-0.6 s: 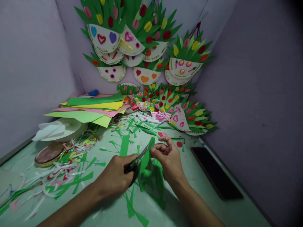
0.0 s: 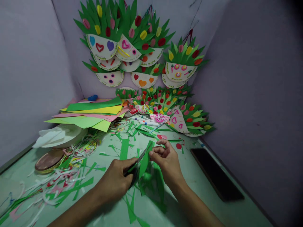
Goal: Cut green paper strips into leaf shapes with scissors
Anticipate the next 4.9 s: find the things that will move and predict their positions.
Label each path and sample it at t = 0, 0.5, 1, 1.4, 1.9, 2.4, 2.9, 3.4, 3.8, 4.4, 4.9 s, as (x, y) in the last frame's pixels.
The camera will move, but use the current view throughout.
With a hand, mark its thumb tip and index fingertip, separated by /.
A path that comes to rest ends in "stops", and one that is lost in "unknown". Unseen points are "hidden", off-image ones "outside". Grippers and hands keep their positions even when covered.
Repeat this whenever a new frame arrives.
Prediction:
black-handled scissors: (137, 165) (137, 166) (136, 165) (131, 156) (125, 152) (132, 158) (138, 163) stops
green paper leaf: (145, 161) (143, 164) (143, 167) (136, 189) (139, 162) (148, 155) (162, 142) (159, 145) stops
left hand: (134, 175)/(144, 174) (138, 174)/(147, 167) (141, 174)/(145, 171) (137, 166)/(134, 151) (133, 162)/(129, 149) unknown
right hand: (149, 152)/(158, 144) (149, 152)/(158, 146) (148, 153)/(157, 146) (136, 173)/(142, 156) (145, 155)/(152, 144) (138, 161)/(147, 150) (152, 149)/(158, 138) (148, 152)/(155, 143) (149, 152)/(154, 142) (149, 151)/(156, 144) (147, 153)/(154, 147)

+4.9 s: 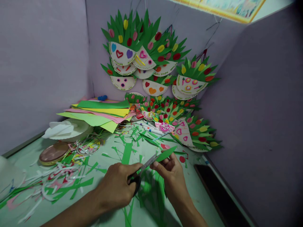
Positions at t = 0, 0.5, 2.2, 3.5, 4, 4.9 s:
black-handled scissors: (141, 171) (141, 171) (115, 138) (141, 168) (141, 170) (141, 170)
green paper strip: (127, 153) (127, 153) (121, 152) (173, 149) (167, 151) (167, 151)
left hand: (134, 182)/(144, 177) (134, 181)/(144, 179) (118, 147)/(121, 137) (137, 179)/(142, 173) (134, 182)/(143, 174) (135, 180)/(142, 183)
right hand: (154, 161)/(160, 155) (152, 161)/(160, 156) (124, 154)/(130, 152) (161, 154)/(167, 152) (157, 157)/(165, 153) (157, 157)/(165, 151)

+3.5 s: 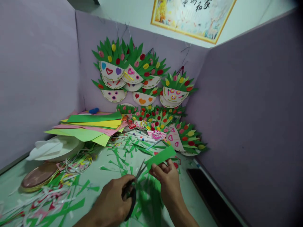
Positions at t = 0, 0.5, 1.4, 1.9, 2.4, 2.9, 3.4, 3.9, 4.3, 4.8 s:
black-handled scissors: (135, 181) (135, 183) (134, 183) (134, 184) (133, 185) (133, 185) (133, 185) stops
green paper strip: (160, 158) (156, 160) (156, 160) (157, 159) (153, 161) (151, 163) (150, 166) (149, 168) (149, 170) (147, 171)
left hand: (132, 193)/(136, 186) (129, 197)/(138, 187) (129, 195)/(137, 197) (129, 196)/(135, 199) (131, 195)/(135, 200) stops

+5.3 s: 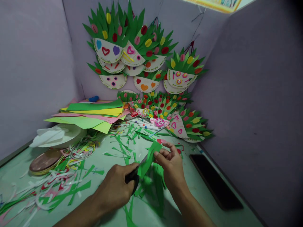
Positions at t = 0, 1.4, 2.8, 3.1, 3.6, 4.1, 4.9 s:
black-handled scissors: (136, 172) (137, 171) (121, 152) (133, 159) (127, 156) (131, 161) (138, 168)
green paper strip: (149, 159) (147, 169) (149, 177) (138, 201) (147, 158) (155, 150) (159, 149)
left hand: (135, 180)/(139, 184) (132, 182)/(140, 183) (132, 160)/(128, 151) (139, 171)/(137, 156) (135, 166)/(132, 153) unknown
right hand: (155, 151)/(163, 145) (153, 153)/(161, 145) (150, 160)/(155, 149) (136, 180)/(136, 159) (148, 157)/(155, 146) (145, 159)/(152, 152) (149, 156)/(157, 149)

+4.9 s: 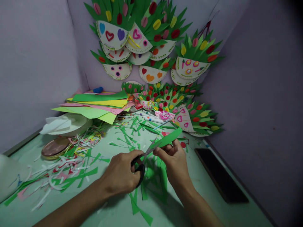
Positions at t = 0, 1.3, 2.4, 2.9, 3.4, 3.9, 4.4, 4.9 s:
green paper strip: (166, 140) (167, 138) (161, 140) (158, 144) (158, 144) (156, 147) (155, 147) (153, 148)
left hand: (138, 168)/(144, 160) (139, 167)/(144, 170) (137, 167)/(141, 171) (138, 166)/(144, 166) (138, 166)/(143, 169) (136, 167)/(143, 165) (136, 167)/(142, 170) (136, 168)/(143, 170)
right hand: (154, 147)/(163, 141) (160, 143)/(167, 135) (157, 144)/(165, 137) (155, 146)/(164, 138) (155, 146)/(164, 138) (156, 146)/(165, 139) stops

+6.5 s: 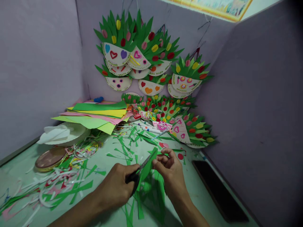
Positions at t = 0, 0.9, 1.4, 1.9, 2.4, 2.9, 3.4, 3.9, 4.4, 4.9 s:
black-handled scissors: (137, 172) (138, 173) (133, 174) (132, 167) (131, 159) (136, 164) (140, 168) stops
green paper strip: (147, 168) (147, 171) (145, 176) (138, 200) (148, 165) (161, 153) (165, 152) stops
left hand: (136, 182)/(142, 187) (140, 185)/(148, 184) (141, 174)/(140, 166) unknown
right hand: (153, 159)/(162, 153) (154, 159)/(164, 153) (151, 160)/(158, 155) (136, 183)/(139, 166) (148, 163)/(155, 153) (154, 158)/(160, 153) (155, 158)/(162, 149) (156, 157)/(163, 150) (157, 156)/(164, 148) (155, 158)/(162, 150)

